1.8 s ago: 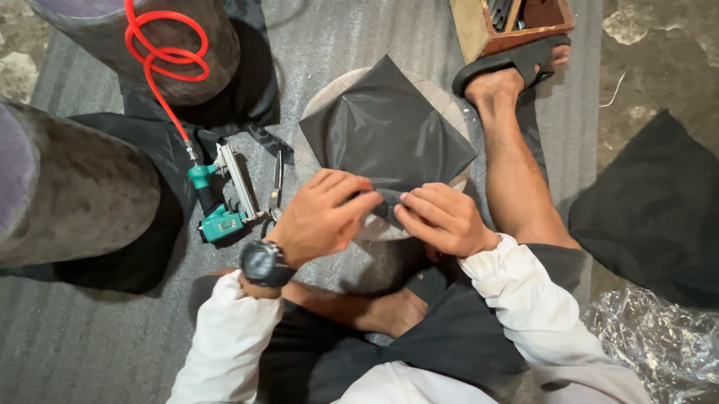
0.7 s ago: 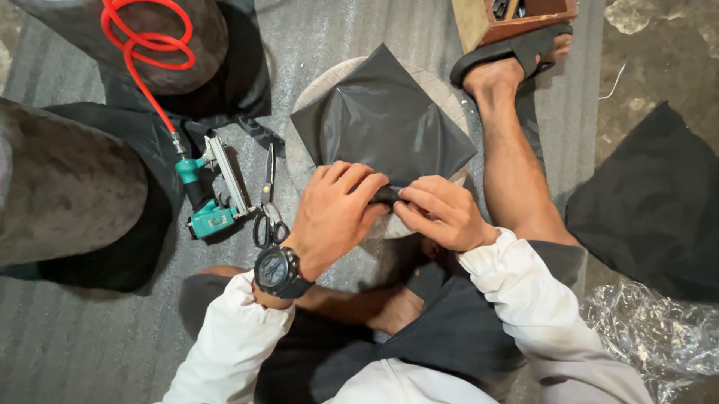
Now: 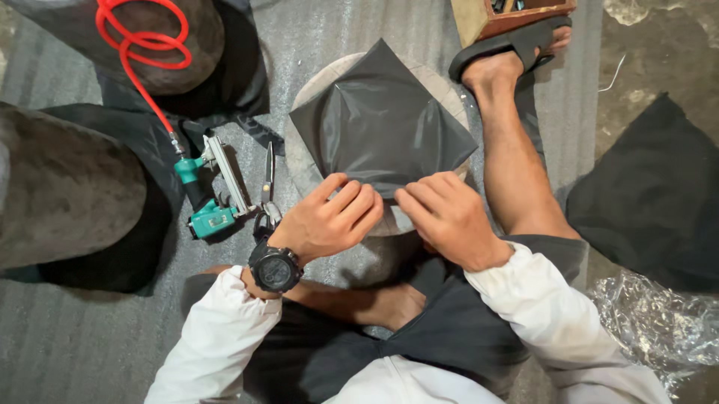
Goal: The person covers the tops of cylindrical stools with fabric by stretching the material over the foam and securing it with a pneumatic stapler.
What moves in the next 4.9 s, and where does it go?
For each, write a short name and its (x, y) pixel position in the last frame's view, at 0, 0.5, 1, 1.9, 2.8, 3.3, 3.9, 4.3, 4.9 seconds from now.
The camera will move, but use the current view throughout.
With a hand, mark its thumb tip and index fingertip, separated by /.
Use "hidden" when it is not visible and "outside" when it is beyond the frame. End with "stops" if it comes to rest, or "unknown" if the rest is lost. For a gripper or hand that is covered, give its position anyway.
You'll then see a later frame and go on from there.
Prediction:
left hand: (363, 212)/(371, 196) (353, 226)/(369, 205) (350, 216)/(360, 207) (392, 210)/(397, 182) (387, 214)/(385, 183) (356, 205)/(376, 189) (374, 204)/(386, 193) (376, 208)/(385, 200) (376, 212)/(381, 207)
right hand: (409, 208)/(403, 192) (428, 213)/(419, 196) (430, 217)/(420, 196) (447, 207)/(436, 185) (407, 207)/(402, 191) (407, 208)/(403, 195) (405, 213)/(403, 189) (410, 208)/(403, 192) (409, 212)/(400, 203)

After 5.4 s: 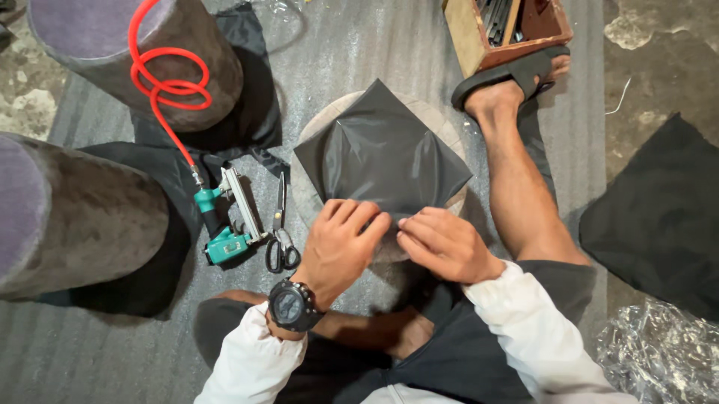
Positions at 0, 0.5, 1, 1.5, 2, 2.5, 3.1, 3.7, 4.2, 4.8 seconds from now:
teal pneumatic stapler: (226, 218) (226, 218) (226, 218) (226, 218) (226, 218) (226, 218) (240, 216) (324, 227) (335, 225) (391, 224)
black square fabric cover: (381, 157) (385, 156) (386, 159) (389, 161) (381, 157) (400, 162) (397, 165) (403, 166) (399, 161) (389, 155)
left hand: (377, 238)/(386, 218) (371, 234)/(376, 219) (353, 238)/(361, 216) (349, 255)/(364, 234) (337, 252)/(372, 232) (359, 260)/(380, 236) (228, 227)/(255, 214) (300, 246)/(328, 211) (313, 236)/(334, 215) (382, 242)/(370, 225)
right hand: (406, 239)/(401, 234) (410, 234)/(404, 223) (412, 235)/(408, 227) (426, 258)/(408, 234) (423, 269)/(406, 237) (407, 272)/(390, 238) (414, 269)/(392, 243) (417, 263)/(396, 239) (416, 272)/(394, 241) (412, 267)/(401, 248)

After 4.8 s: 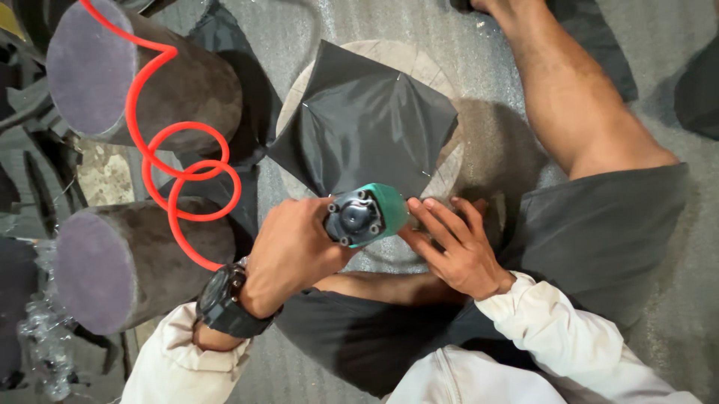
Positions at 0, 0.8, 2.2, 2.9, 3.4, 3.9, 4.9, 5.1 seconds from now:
teal pneumatic stapler: (354, 220) (263, 264) (264, 207) stops
black square fabric cover: (363, 126) (359, 122) (305, 160) (315, 156) (314, 158) (311, 161) (330, 153) (331, 154)
left hand: (360, 236)/(345, 220) (264, 279)/(272, 254) (315, 256)/(294, 217) (337, 236)/(328, 215) (334, 231)/(333, 223) (347, 233)/(339, 216) (340, 241)/(343, 221) (342, 237)/(344, 218)
right hand: (423, 239)/(401, 225) (507, 134)/(505, 111) (372, 226)/(354, 207) (371, 208)/(355, 202) (371, 228)/(348, 221) (358, 244)/(345, 217) (390, 240)/(368, 228) (374, 239)/(362, 217)

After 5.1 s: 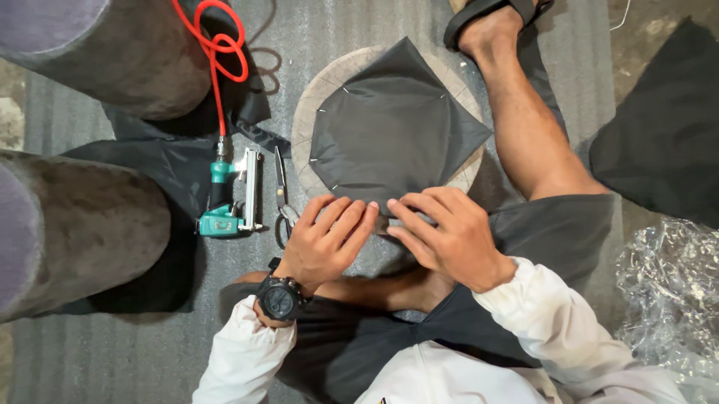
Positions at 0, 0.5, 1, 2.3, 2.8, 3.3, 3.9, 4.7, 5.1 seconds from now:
teal pneumatic stapler: (229, 195) (229, 195) (229, 195) (229, 195) (229, 195) (243, 199) (231, 230) (337, 206) (340, 197)
black square fabric cover: (391, 135) (389, 133) (387, 136) (398, 139) (401, 138) (412, 145) (411, 141) (406, 143) (399, 143)
left hand: (363, 223)/(373, 202) (372, 222)/(378, 203) (341, 237)/(353, 220) (355, 233)/(370, 205) (353, 237)/(372, 210) (232, 213)/(246, 201) (232, 232)/(234, 229) (304, 221)/(327, 192) (294, 212)/(323, 183)
right hand: (398, 227)/(396, 203) (407, 223)/(405, 204) (413, 237)/(397, 214) (414, 238)/(403, 222) (414, 253)/(398, 217) (419, 255)/(390, 220) (424, 247)/(398, 217) (422, 251)/(395, 223) (420, 250)/(402, 225)

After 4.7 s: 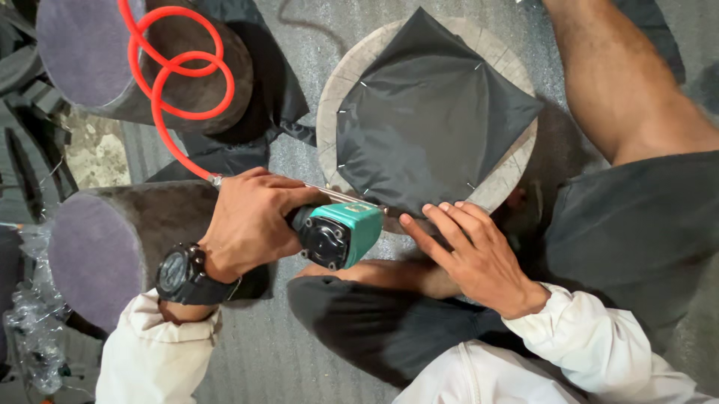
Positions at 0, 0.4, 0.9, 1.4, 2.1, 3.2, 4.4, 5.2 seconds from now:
teal pneumatic stapler: (320, 224) (320, 215) (360, 231) (333, 257) (204, 201) stops
black square fabric cover: (425, 119) (416, 121) (403, 121) (404, 128) (404, 128) (360, 147) (348, 151) (363, 141)
grey cylindrical stool: (409, 224) (409, 224) (409, 224) (409, 224) (454, 206) (388, 240) stops
left hand: (308, 232)/(326, 200) (296, 225)/(321, 190) (359, 250)/(353, 216) (319, 278)/(341, 239) (354, 235)/(337, 204) (366, 214)/(368, 201) (379, 260)/(367, 211) (370, 229)/(376, 209)
right hand: (445, 245)/(407, 220) (443, 245)/(415, 222) (433, 243)/(427, 232) (472, 227)/(475, 227) outside (407, 226)/(392, 198) (408, 220)/(399, 218) (423, 215)/(408, 207)

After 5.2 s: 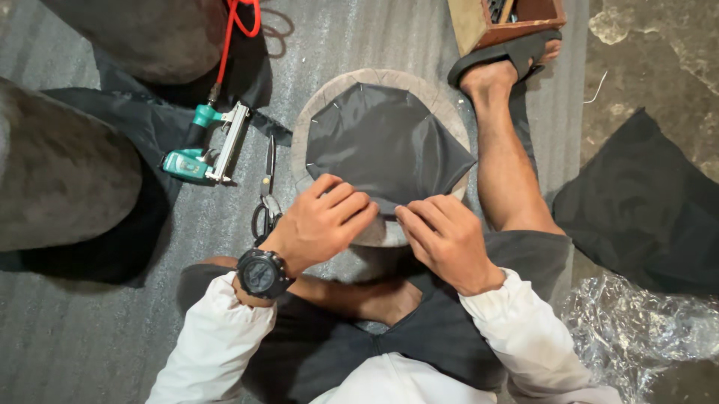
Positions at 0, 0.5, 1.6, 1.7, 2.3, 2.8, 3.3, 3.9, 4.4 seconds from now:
teal pneumatic stapler: (207, 145) (207, 145) (207, 145) (207, 145) (207, 145) (221, 144) (229, 179) (213, 194) (355, 203)
black square fabric cover: (384, 147) (381, 149) (382, 151) (383, 149) (381, 148) (391, 157) (391, 150) (398, 144) (406, 142)
grey cylindrical stool: (384, 232) (384, 232) (384, 232) (384, 232) (384, 232) (384, 232) (368, 212) (378, 213) (397, 220)
left hand: (356, 225)/(372, 206) (355, 226)/(371, 209) (361, 230)/(375, 207) (360, 228)/(373, 207) (345, 240)/(358, 217) (207, 181)/(228, 165) (210, 204)/(235, 195) (191, 213)/(223, 195) (352, 222)/(345, 204)
right hand: (405, 224)/(401, 212) (444, 217)/(447, 203) (408, 234)/(396, 211) (410, 240)/(394, 215) (407, 249)/(391, 221) (398, 255)/(384, 223) (442, 234)/(418, 208) (441, 225)/(421, 206) (439, 229)/(424, 203)

